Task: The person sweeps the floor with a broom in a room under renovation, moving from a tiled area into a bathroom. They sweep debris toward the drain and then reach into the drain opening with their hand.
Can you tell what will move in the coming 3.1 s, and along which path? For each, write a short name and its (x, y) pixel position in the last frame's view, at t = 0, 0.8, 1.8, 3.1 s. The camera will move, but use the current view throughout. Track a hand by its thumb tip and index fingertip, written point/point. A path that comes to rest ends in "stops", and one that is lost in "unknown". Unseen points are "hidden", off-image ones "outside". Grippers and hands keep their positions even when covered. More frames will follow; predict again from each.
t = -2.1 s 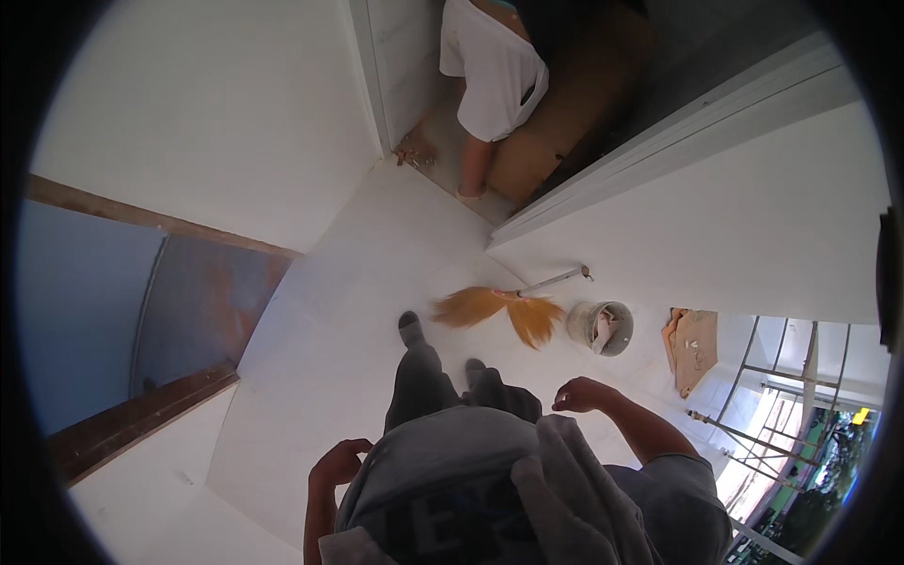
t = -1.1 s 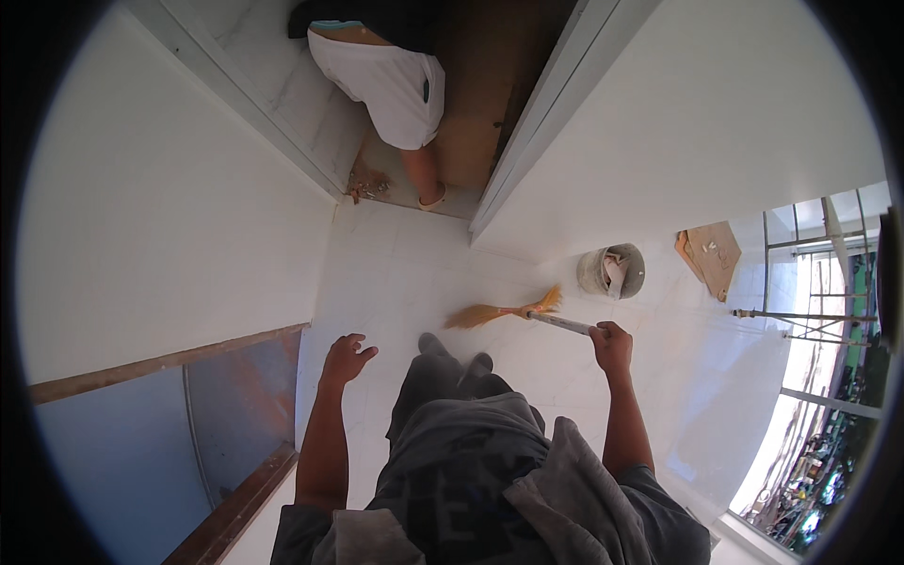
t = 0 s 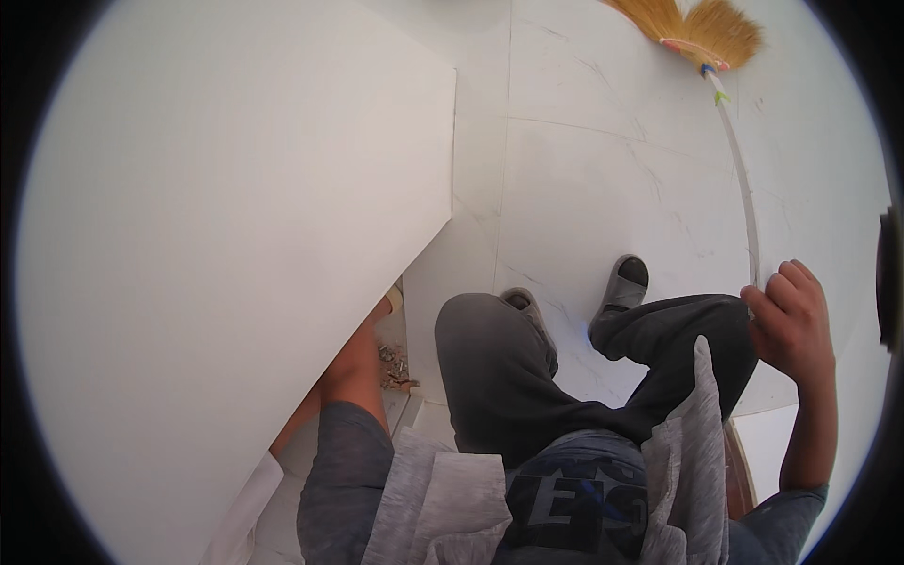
straw broom with white handle: (715, 85) (752, 74) hidden hidden
paintbrush with yellow handle: hidden (387, 297) outside hidden
left hand: (328, 218)/(334, 220) (391, 295)/(384, 299) outside unknown
right hand: (765, 325)/(757, 301) (802, 271)/(812, 214) unknown

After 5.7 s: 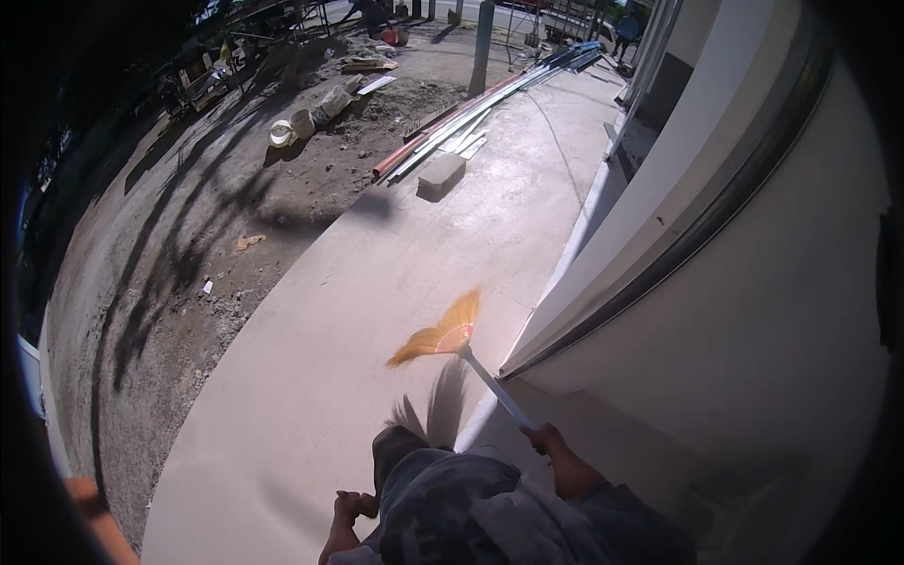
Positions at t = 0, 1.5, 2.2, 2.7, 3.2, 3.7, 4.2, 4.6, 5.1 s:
straw broom with white handle: (466, 355) (646, 225) (723, 285) (750, 307) (781, 318) (806, 317) (807, 327) (821, 342) (835, 354)
paintbrush with yellow handle: hidden (519, 151) (656, 183) (714, 213) (752, 242) (769, 249) (804, 268) (797, 280) (830, 307)
left hand: (359, 500)/(356, 499) (529, 164)/(526, 165) (661, 186)/(658, 188) (716, 217)/(714, 216) (756, 246)/(751, 244) (773, 259)/(768, 257) (805, 269)/(803, 269) (799, 284)/(796, 282) (831, 308)/(829, 307)
right hand: (520, 427)/(534, 444) (614, 240)/(611, 256) (693, 269)/(689, 271) (734, 285)/(729, 291) (771, 304)/(768, 310) (799, 313)/(797, 318) (805, 319)/(803, 324) (818, 334)/(816, 337) (832, 351)/(831, 353)

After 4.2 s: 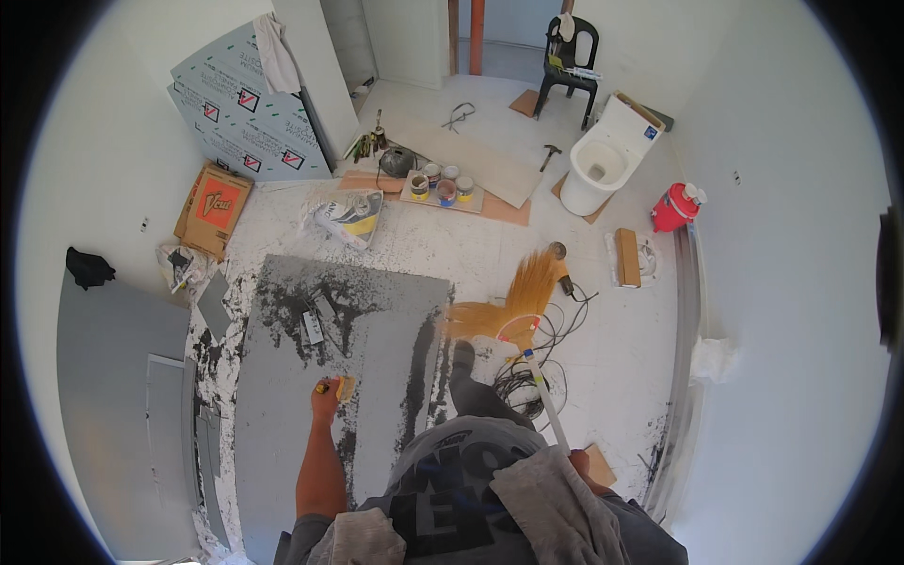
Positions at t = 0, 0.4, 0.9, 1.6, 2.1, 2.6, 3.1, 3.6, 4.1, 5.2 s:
straw broom with white handle: (528, 355) (539, 222) (534, 109) (473, 59) (410, 26) (353, 24) (311, 39) (280, 56) (255, 77) (260, 75)
paintbrush with yellow handle: (338, 388) (378, 395) (413, 134) (459, 129) (438, 90) (393, 78) (376, 66) (358, 65) hidden (268, 83)
left hand: (340, 383)/(341, 389) (393, 391)/(387, 402) (416, 130)/(413, 137) (456, 122)/(457, 132) (431, 86)/(433, 93) (387, 77)/(390, 81) (373, 64)/(377, 68) (358, 61)/(361, 64) (329, 64)/(332, 66) (266, 84)/(267, 85)
right hand: (557, 454)/(569, 458) (568, 323)/(579, 335) (567, 164)/(575, 175) (529, 57)/(539, 60) (451, 15)/(458, 15) (387, 17)/(393, 19) (340, 27)/(344, 28) (306, 37)/(307, 39) (275, 59)/(279, 58) (278, 65)/(280, 65)

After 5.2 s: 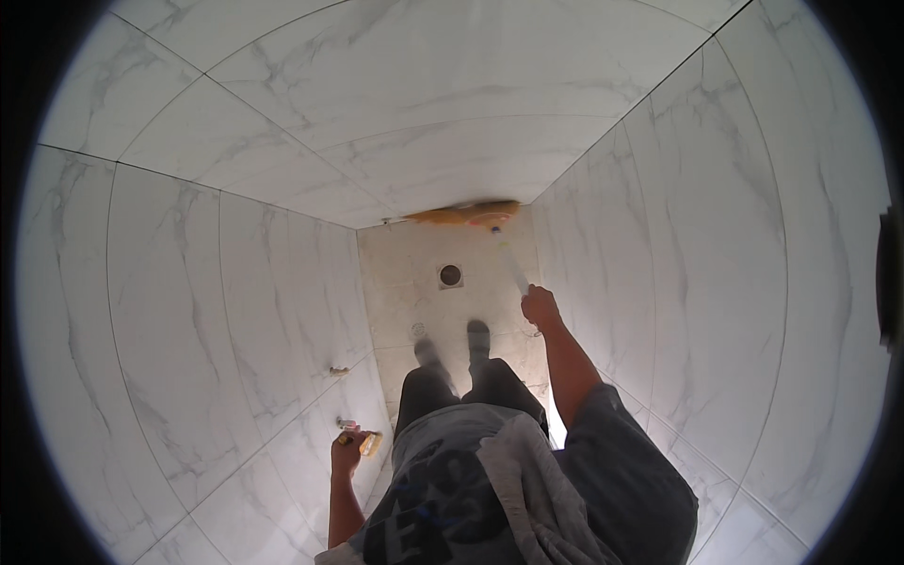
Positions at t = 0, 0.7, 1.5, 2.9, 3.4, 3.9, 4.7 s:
straw broom with white handle: (496, 230) (499, 240) (510, 432) (508, 265) (515, 411) (508, 404) (517, 423)
paintbrush with yellow handle: (363, 442) (335, 386) (350, 339) (320, 371) (317, 366) (329, 362) (319, 382)
left hand: (362, 433)/(362, 437) (344, 386)/(337, 390) (362, 347)/(353, 345) (329, 370)/(325, 369) (326, 360)/(321, 359) (337, 355)/(332, 350) (327, 377)/(320, 374)
right hand: (523, 302)/(527, 304) (509, 314)/(517, 311) (508, 470)/(511, 468) (482, 337)/(484, 335) (486, 443)/(482, 443) (483, 501)/(491, 488) (487, 453)/(484, 452)

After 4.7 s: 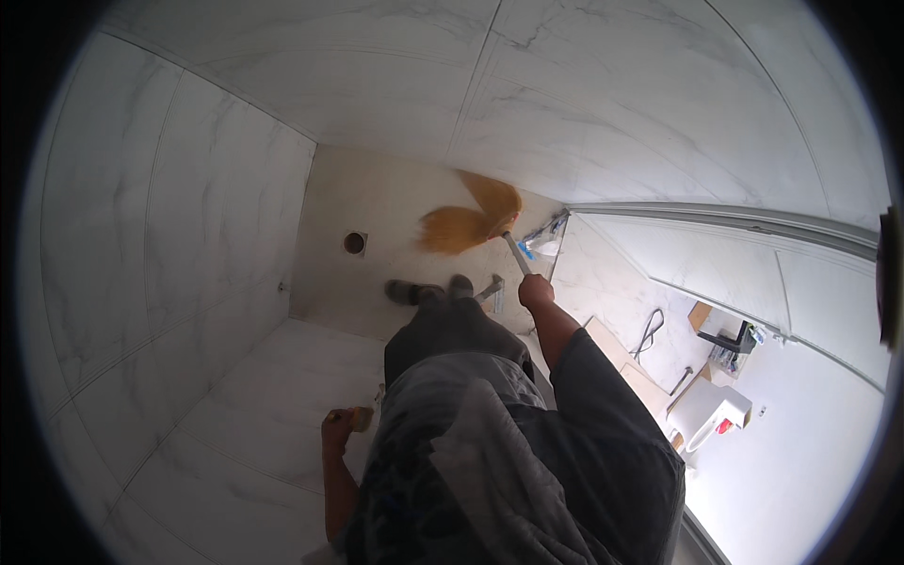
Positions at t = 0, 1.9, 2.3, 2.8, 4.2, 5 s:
straw broom with white handle: (506, 234) (343, 274) (327, 219) (327, 285) (334, 326) (329, 319)
paintbrush with yellow handle: (355, 418) (386, 374) (404, 387) (538, 342) (577, 280) (554, 290)
left hand: (350, 409)/(349, 413) (387, 365)/(389, 369) (402, 377)/(409, 381) (532, 342)/(536, 342) (570, 289)/(575, 284) (549, 300)/(554, 294)
right hand: (526, 284)/(526, 286) (452, 244)/(458, 229) (385, 170)/(392, 170) (354, 278)/(354, 276) (338, 297)/(336, 290) (328, 259)/(324, 255)

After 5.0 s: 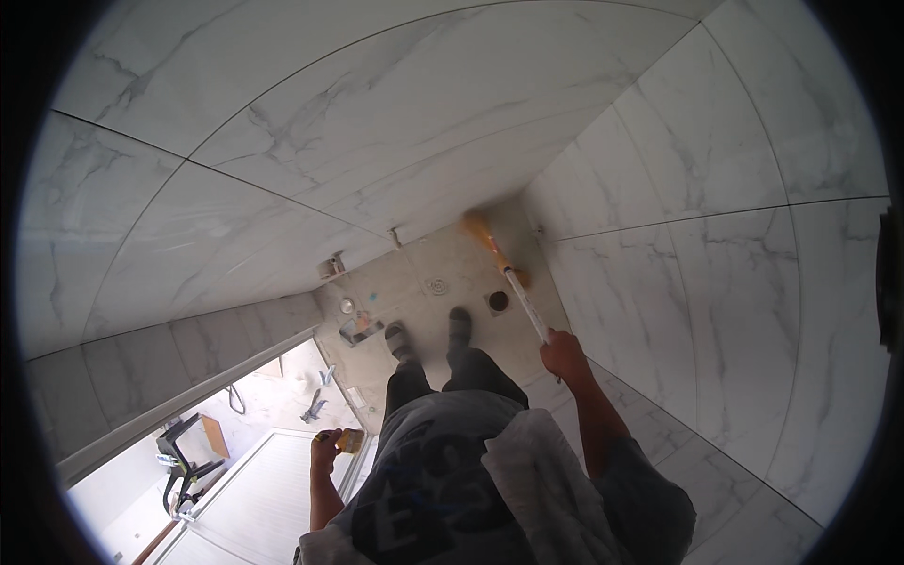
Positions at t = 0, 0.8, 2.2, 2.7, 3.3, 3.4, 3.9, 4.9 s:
straw broom with white handle: (507, 270) (462, 295) (404, 317) (495, 306) (369, 322) (363, 334) (365, 353) (438, 348)
paintbrush with yellow handle: (343, 439) (358, 459) (406, 482) (381, 456) (416, 499) (419, 498) (389, 478) (351, 489)
left hand: (339, 431)/(339, 434) (354, 449)/(355, 453) (400, 471)/(402, 475) (374, 449)/(377, 453) (408, 491)/(411, 495) (413, 489)/(416, 493) (381, 471)/(383, 474) (346, 479)/(347, 483)
right hand: (545, 343)/(550, 336) (494, 332)/(496, 328) (471, 339)/(470, 327) (543, 346)/(551, 340) (406, 338)/(406, 332) (404, 348)/(403, 341) (443, 377)/(442, 366) (454, 382)/(457, 378)

